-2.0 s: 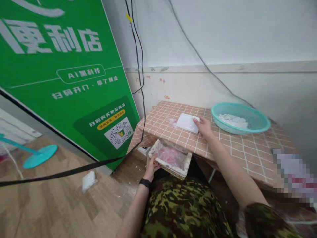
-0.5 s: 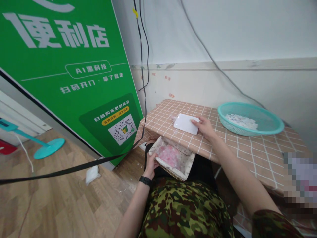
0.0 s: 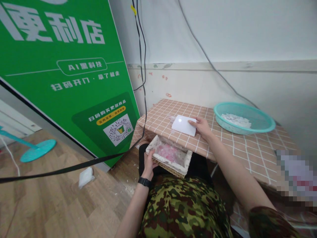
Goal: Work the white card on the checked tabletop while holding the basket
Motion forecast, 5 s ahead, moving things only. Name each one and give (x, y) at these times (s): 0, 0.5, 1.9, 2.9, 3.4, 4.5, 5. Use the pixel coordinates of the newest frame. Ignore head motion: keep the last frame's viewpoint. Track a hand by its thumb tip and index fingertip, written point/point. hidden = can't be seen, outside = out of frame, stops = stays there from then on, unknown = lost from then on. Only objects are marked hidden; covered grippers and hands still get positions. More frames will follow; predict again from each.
white card: (184, 126) (186, 127) (192, 120) (187, 124) (187, 125) (183, 123) (183, 126)
right hand: (187, 121)/(190, 120) (188, 124)/(191, 123) (197, 114)/(200, 118) (191, 119)/(197, 122) (190, 120)/(194, 122) (187, 120)/(193, 122) (187, 123)/(192, 123)

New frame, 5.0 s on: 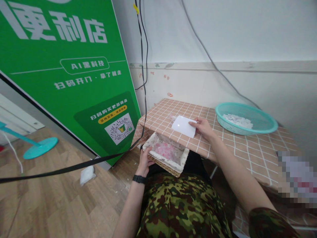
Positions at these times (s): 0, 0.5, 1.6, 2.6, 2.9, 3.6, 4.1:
white card: (184, 126) (185, 127) (184, 120) (179, 123) (180, 121) (176, 124) (177, 126)
right hand: (188, 123)/(194, 123) (188, 123)/(195, 123) (189, 116)/(190, 117) (182, 118)/(183, 119) (184, 117)/(186, 118) (180, 120)/(181, 121) (182, 120)/(184, 121)

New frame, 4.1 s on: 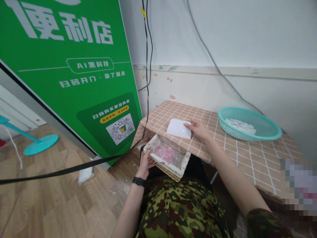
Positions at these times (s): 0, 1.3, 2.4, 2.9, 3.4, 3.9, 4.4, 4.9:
white card: (179, 129) (178, 132) (182, 129) (191, 119) (190, 120) (194, 117) (191, 122) (190, 126)
right hand: (184, 123)/(186, 124) (183, 127)/(186, 128) (186, 125)/(192, 126) (196, 115)/(198, 118) (196, 117)/(196, 118) (198, 115)/(197, 116) (197, 118)/(197, 121) (196, 121)/(200, 125)

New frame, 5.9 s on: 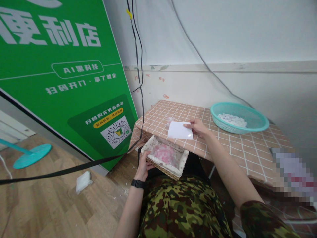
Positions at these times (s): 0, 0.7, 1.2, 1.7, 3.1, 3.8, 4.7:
white card: (180, 130) (178, 125) (177, 124) (177, 127) (180, 123) (185, 125) (186, 129)
right hand: (182, 126)/(188, 126) (182, 120)/(183, 122) (181, 120)/(183, 122) (181, 122)/(182, 124) (184, 118)/(186, 120) (188, 120)/(193, 122) (186, 123)/(192, 124)

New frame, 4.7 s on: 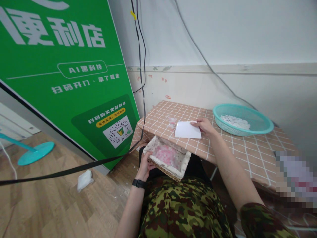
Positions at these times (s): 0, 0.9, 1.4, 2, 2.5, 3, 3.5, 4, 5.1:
white card: (188, 130) (184, 132) (183, 126) (182, 126) (180, 129) (175, 122) (180, 120) (178, 123) (176, 121)
right hand: (188, 124)/(194, 125) (185, 126)/(188, 127) (187, 121)/(191, 123) (185, 122)/(188, 124) (184, 125)/(186, 126) (177, 120)/(178, 122) (185, 119)/(186, 121) (182, 120)/(183, 122) (181, 122)/(181, 122)

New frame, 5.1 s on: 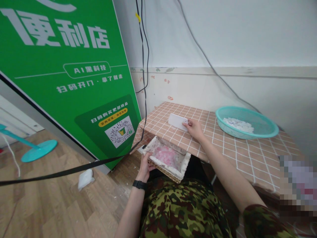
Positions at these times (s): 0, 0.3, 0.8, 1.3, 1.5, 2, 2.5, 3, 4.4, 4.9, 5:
white card: (178, 122) (178, 124) (178, 125) (177, 128) (178, 127) (190, 118) (189, 120) (182, 124) (179, 129) (184, 129) (185, 127)
right hand: (183, 123)/(183, 124) (182, 123)/(183, 125) (182, 125)/(183, 123) (181, 127)/(183, 126) (182, 127)/(184, 126) (193, 117)/(194, 117) (193, 119)/(194, 120) (186, 123)/(188, 123) (183, 127)/(183, 125) (187, 126)/(188, 125) (188, 125)/(190, 123)

